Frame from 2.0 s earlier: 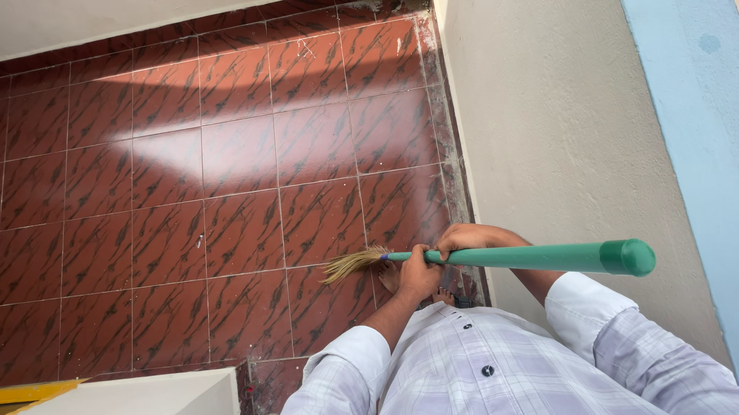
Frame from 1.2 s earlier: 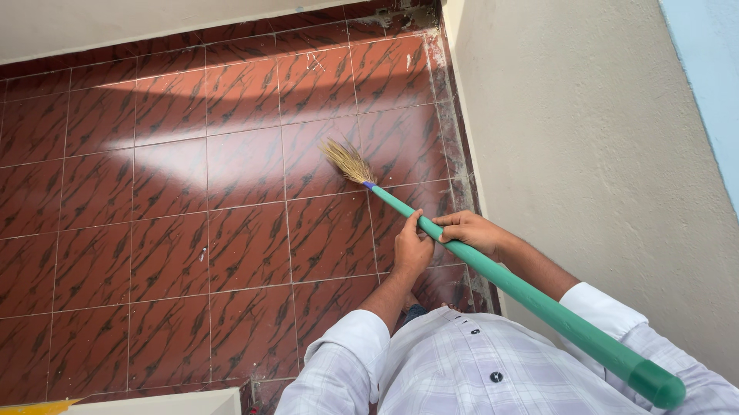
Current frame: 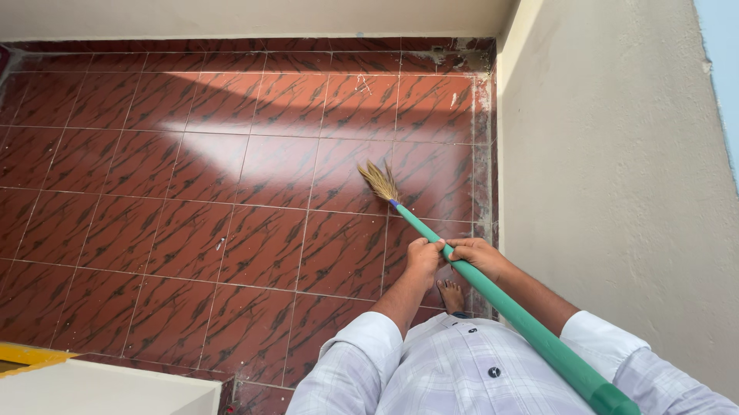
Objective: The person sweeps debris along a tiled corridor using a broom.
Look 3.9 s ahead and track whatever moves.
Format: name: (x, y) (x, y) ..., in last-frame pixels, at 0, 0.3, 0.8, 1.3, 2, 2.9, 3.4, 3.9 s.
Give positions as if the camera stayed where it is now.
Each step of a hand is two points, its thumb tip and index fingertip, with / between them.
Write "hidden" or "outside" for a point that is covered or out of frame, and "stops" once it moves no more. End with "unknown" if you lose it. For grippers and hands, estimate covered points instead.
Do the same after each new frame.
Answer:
grass broom with green handle: (413, 221) (393, 202) (408, 236) (421, 191) (339, 208) (228, 321) (241, 338) (213, 300)
left hand: (441, 240)/(443, 241) (434, 229)/(435, 226) (441, 251)/(442, 250) (455, 229)/(460, 235) (381, 232)/(393, 236) (308, 317)/(327, 307) (313, 326)/(330, 319) (301, 335)/(314, 324)
right hand: (451, 255)/(437, 249) (449, 237)/(430, 224) (446, 250)/(434, 249) (453, 214)/(442, 204) (370, 236)/(383, 244) (322, 325)/(344, 333) (323, 335)/(329, 338) (308, 339)/(315, 343)

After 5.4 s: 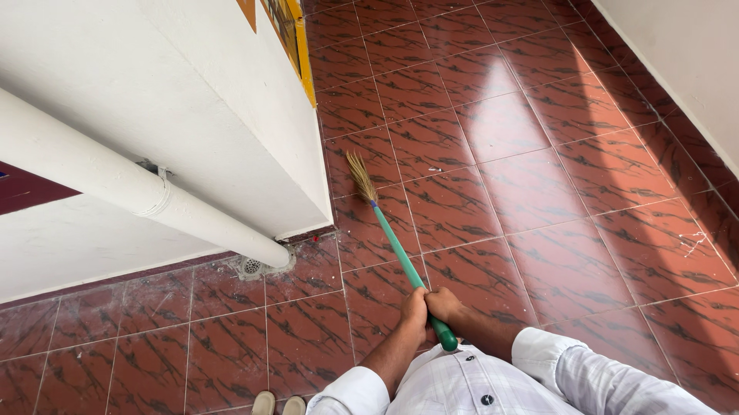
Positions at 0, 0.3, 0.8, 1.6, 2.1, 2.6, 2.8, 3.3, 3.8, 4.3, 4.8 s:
grass broom with green handle: (387, 229) (402, 203) (376, 198) (386, 186) (357, 164) (351, 160) (360, 142) (355, 107) (317, 138) (326, 121) (322, 126)
left hand: (424, 290)/(431, 295) (427, 273)/(433, 276) (420, 262)/(424, 264) (412, 248)/(418, 252) (393, 224)/(398, 228) (375, 196)/(384, 207) (375, 186)/(389, 201) (371, 183)/(390, 196) (355, 182)/(365, 190) stops
right hand: (424, 296)/(421, 308) (427, 280)/(427, 289) (421, 267)/(421, 274) (413, 252)/(410, 261) (393, 228)/(390, 236) (379, 201)/(378, 211) (381, 192)/(379, 202) (368, 173)/(371, 182) (336, 177)/(344, 194) (340, 174)/(344, 178) (338, 172)/(341, 174)

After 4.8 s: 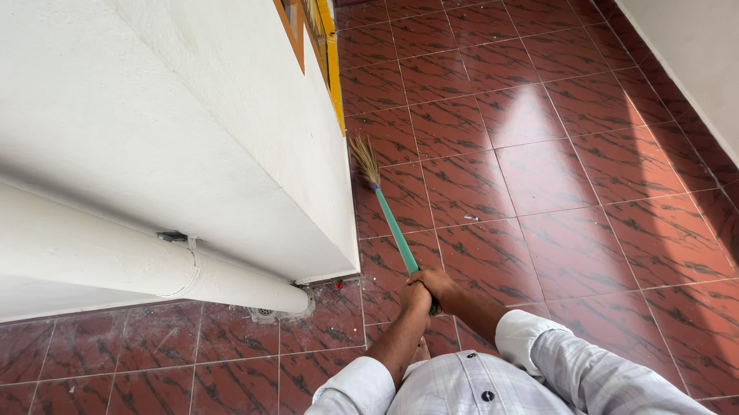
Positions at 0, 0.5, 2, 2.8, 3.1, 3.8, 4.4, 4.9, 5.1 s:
grass broom with green handle: (387, 212) (414, 188) (379, 179) (414, 166) (393, 163) (416, 167) (398, 171) (407, 186) (404, 186)
left hand: (421, 277)/(430, 283) (425, 264)/(434, 274) (411, 248)/(421, 254) (425, 240)/(434, 246) (424, 237)/(433, 244) (438, 233)/(446, 240) (438, 240)/(432, 249) (441, 233)/(447, 251) (427, 231)/(437, 244)
right hand: (409, 280)/(409, 276) (415, 268)/(417, 262) (400, 250)/(402, 249) (417, 236)/(418, 237) (416, 237)/(417, 236) (433, 231)/(434, 227) (427, 233)/(426, 233) (427, 223)/(427, 226) (427, 230)/(424, 234)

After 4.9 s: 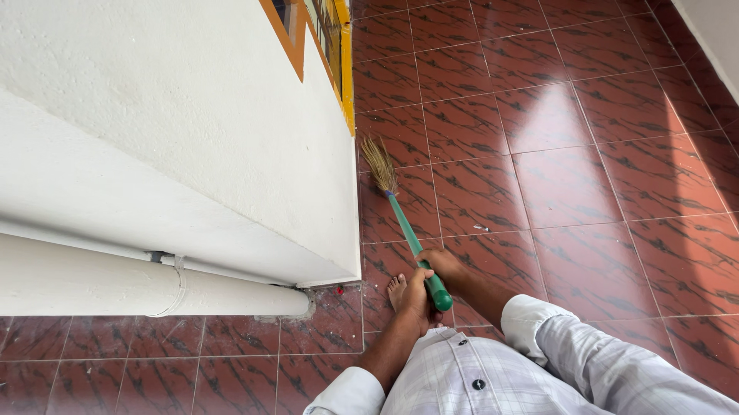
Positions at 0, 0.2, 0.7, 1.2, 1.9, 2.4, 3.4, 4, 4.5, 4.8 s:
grass broom with green handle: (400, 214) (397, 213) (400, 213) (421, 192) (406, 207) (407, 192) (396, 169) (400, 144) (360, 126) (366, 132)
left hand: (431, 271)/(437, 289) (418, 264)/(429, 277) (419, 266)/(434, 280) (421, 264)/(435, 281) (424, 269)/(442, 287) (427, 270)/(440, 283) (414, 233)/(424, 245) (410, 204)/(418, 212) (384, 185)/(393, 194) (380, 185)/(387, 195)
right hand: (420, 255)/(420, 256) (419, 262)/(416, 264) (417, 266)/(414, 268) (422, 258)/(427, 254) (421, 265)/(420, 265) (421, 262)/(418, 260) (408, 229)/(406, 233) (407, 197)/(403, 202) (375, 178)/(374, 183) (376, 181)/(375, 186)

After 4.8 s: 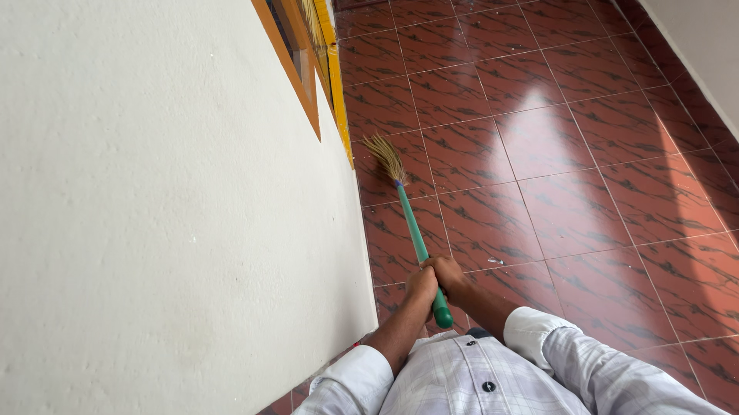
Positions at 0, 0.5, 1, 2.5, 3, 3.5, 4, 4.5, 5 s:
grass broom with green handle: (406, 207) (409, 177) (400, 185) (394, 159) (394, 149) (385, 161) (403, 145) (383, 155) (392, 151)
left hand: (430, 270)/(437, 279) (433, 252)/(441, 263) (429, 242)/(439, 251) (422, 220)/(432, 230) (423, 216)/(430, 224) (417, 221)/(423, 227) (422, 216)/(428, 225) (418, 215)/(412, 219) (413, 215)/(394, 203)
right hand: (424, 265)/(422, 268) (426, 248)/(421, 248) (423, 237)/(419, 240) (418, 215)/(415, 217) (416, 211)/(413, 215) (412, 215)/(408, 209) (418, 211)/(417, 208) (412, 207)/(405, 207) (411, 208)/(409, 207)

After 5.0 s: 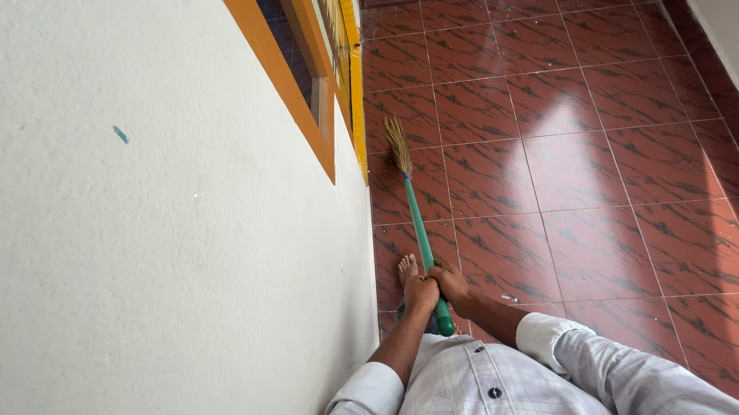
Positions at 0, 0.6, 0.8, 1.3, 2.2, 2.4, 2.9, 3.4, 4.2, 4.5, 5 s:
grass broom with green handle: (412, 202) (402, 181) (402, 191) (414, 183) (397, 173) (401, 175) (431, 157) (401, 146) (423, 128) (418, 113) (391, 123)
left hand: (429, 274)/(409, 255) (431, 269)/(426, 266) (427, 267)/(408, 249) (436, 262)/(438, 271) (425, 251)/(414, 248) (423, 248)/(414, 245) (442, 238)/(446, 246) (431, 225)/(437, 232) (438, 199)/(443, 209) (437, 194)/(441, 204) (423, 188)/(430, 197)
right hand: (429, 274)/(426, 267) (426, 266)/(422, 258) (426, 265)/(425, 255) (432, 255)/(427, 252) (425, 246)/(419, 242) (425, 244)/(421, 243) (440, 229)/(437, 225) (427, 220)/(422, 217) (437, 191)/(433, 191) (434, 187)/(431, 189) (420, 183)/(416, 181)

